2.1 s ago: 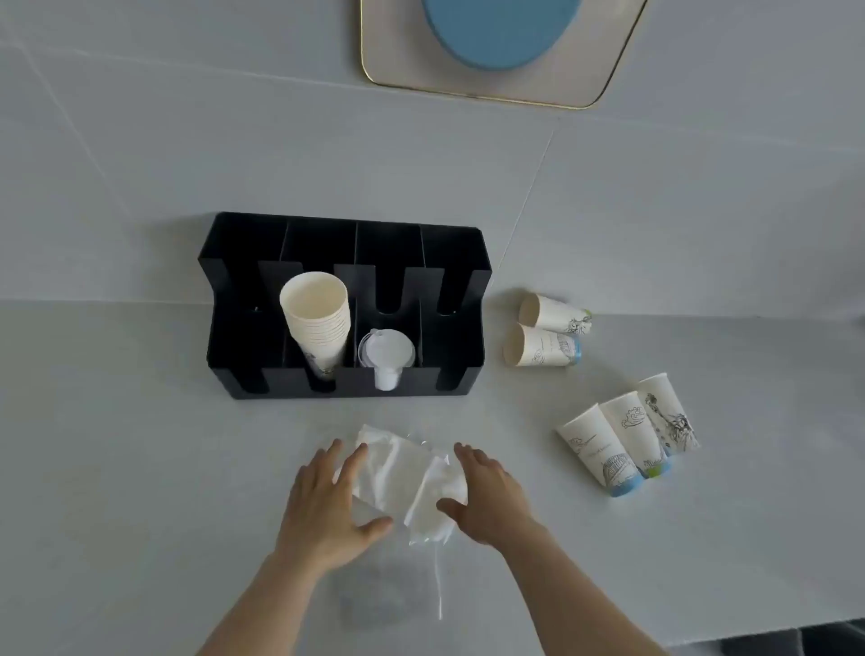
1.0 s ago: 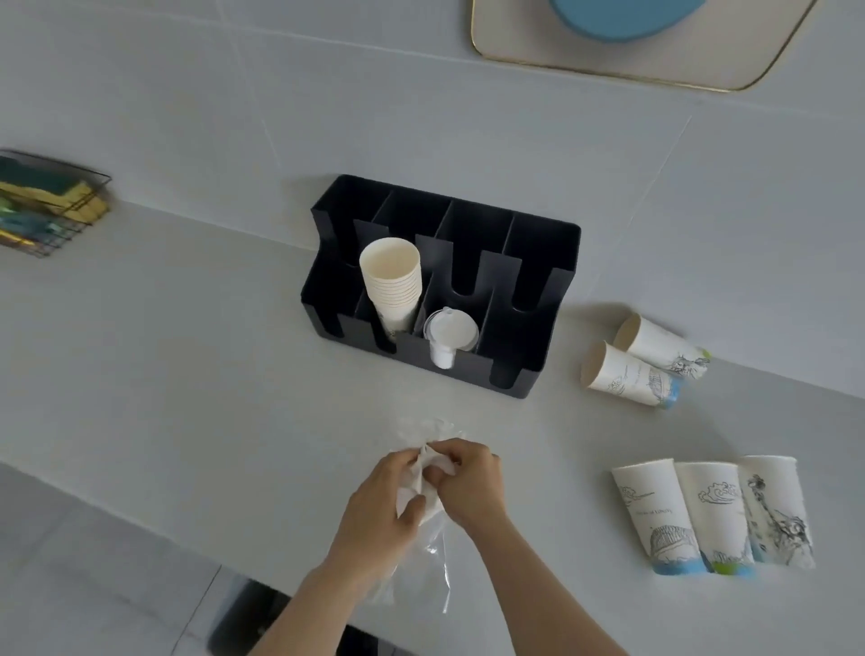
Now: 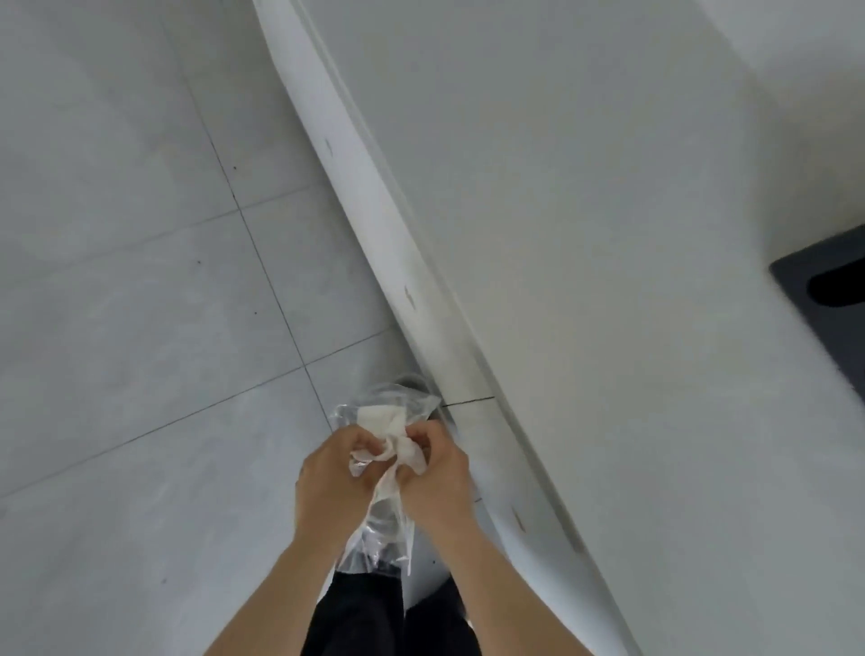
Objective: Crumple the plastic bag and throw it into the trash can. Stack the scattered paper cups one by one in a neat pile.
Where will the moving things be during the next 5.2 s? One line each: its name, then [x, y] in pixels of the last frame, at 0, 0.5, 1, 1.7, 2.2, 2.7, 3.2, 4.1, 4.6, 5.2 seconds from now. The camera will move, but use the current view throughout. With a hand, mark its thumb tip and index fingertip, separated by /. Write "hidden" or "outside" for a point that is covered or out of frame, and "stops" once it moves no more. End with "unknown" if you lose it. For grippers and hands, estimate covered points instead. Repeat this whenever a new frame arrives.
clear plastic bag: [387, 467] [398, 461] [392, 426] [392, 426] [392, 426] hidden hidden hidden hidden hidden
left hand: [394, 455]/[383, 454] [382, 470]/[394, 442] [376, 436]/[371, 421] [357, 427]/[350, 394] [450, 334]/[448, 272] outside outside outside outside outside
right hand: [406, 472]/[401, 438] [405, 448]/[407, 429] [395, 434]/[406, 412] [376, 430]/[394, 393] [505, 361]/[537, 303] outside outside outside outside outside

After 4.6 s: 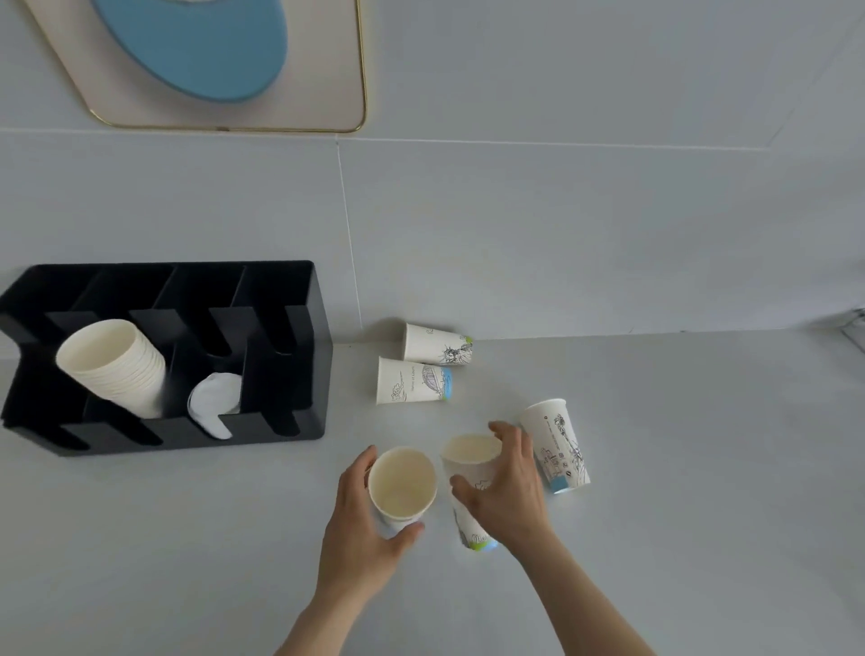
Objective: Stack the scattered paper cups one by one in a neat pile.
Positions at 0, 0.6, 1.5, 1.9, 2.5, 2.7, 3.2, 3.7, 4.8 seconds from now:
paper cup with blue base: [403, 492] [389, 522] [401, 512] [401, 509] [399, 512] [392, 522] [384, 518] [369, 484] [361, 484]
paper cup with green and blue base: [472, 487] [402, 468] [405, 493] [405, 494] [405, 500] hidden hidden hidden hidden
paper cup with giraffe drawing: [556, 445] [556, 445] [516, 436] [496, 454] [414, 443] [412, 463] [407, 482] [385, 461] [382, 458]
left hand: [423, 528]/[375, 455] [423, 538]/[381, 471] [425, 539]/[391, 461] [425, 541]/[391, 461] [429, 540]/[384, 457] [423, 534]/[380, 462] [425, 522]/[386, 442] [403, 490]/[363, 422] [394, 488]/[358, 421]
right hand: [453, 482]/[488, 431] [389, 504]/[418, 411] [505, 441]/[534, 413] [485, 468]/[517, 450] [399, 497]/[426, 431] [398, 514]/[421, 446] [400, 510]/[417, 442] [411, 405]/[427, 368] [399, 387]/[445, 319]

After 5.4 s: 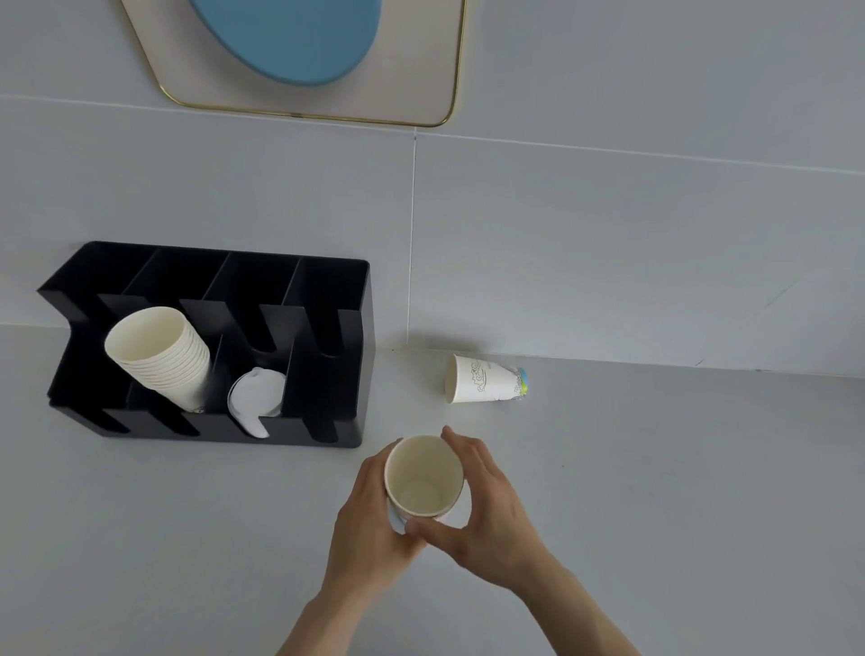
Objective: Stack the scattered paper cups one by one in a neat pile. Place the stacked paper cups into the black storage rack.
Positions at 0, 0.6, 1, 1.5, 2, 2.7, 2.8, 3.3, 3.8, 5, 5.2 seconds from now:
paper cup with blue base: [401, 519] [410, 517] [413, 513] [413, 513] [418, 512] [431, 517] [431, 517] [434, 521] [433, 521] [49, 303] [7, 293]
paper cup with green and blue base: [485, 380] [485, 380] [471, 393] [485, 409] [469, 416] [433, 474] [433, 474] [433, 479] [432, 475] [93, 230] [53, 226]
left hand: [444, 524]/[404, 446] [456, 524]/[410, 436] [458, 526]/[416, 437] [459, 526]/[417, 436] [458, 522]/[420, 438] [442, 541]/[402, 446] [426, 511]/[404, 459] [395, 471]/[403, 477] [396, 466]/[405, 473] [37, 201]/[63, 224] outside/[24, 218]
right hand: [407, 523]/[444, 427] [440, 478]/[461, 424] [475, 417]/[477, 359] [469, 442]/[489, 389] [460, 452]/[492, 367] [458, 468]/[461, 432] [468, 463]/[466, 436] [471, 472]/[462, 477] [470, 467]/[459, 479] [144, 215]/[159, 244] [106, 213]/[119, 241]

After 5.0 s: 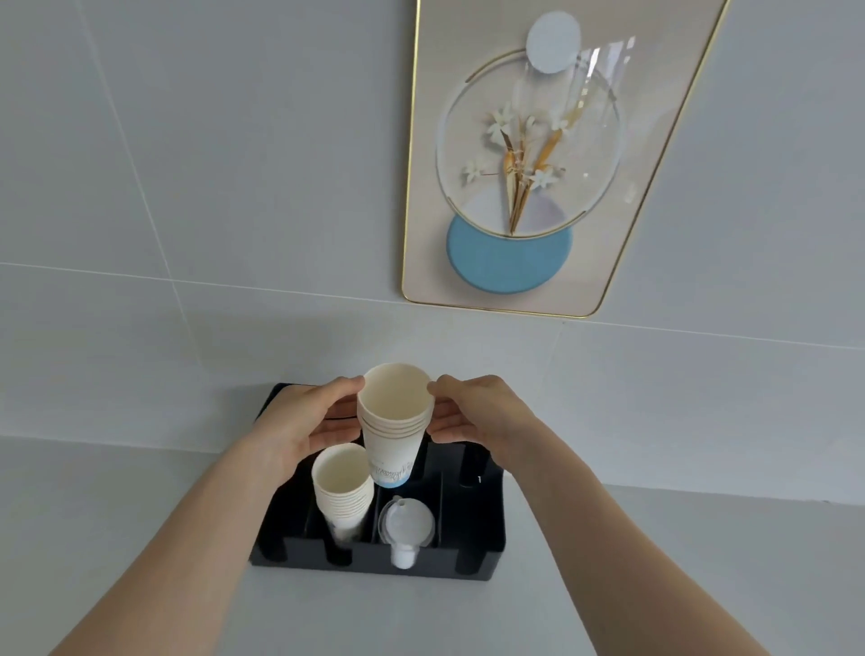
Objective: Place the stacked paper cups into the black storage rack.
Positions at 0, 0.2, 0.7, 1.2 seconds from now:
paper cup with blue base: [393, 460] [347, 449] [333, 464] [331, 491]
paper cup with green and blue base: [396, 400] [354, 394] [343, 422] [340, 453]
left hand: [367, 382]/[367, 394] [326, 377]/[328, 387] [320, 407]/[322, 416] [314, 441]/[320, 444]
right hand: [430, 390]/[426, 408] [390, 385]/[386, 403] [375, 419]/[371, 433] [372, 456]/[368, 463]

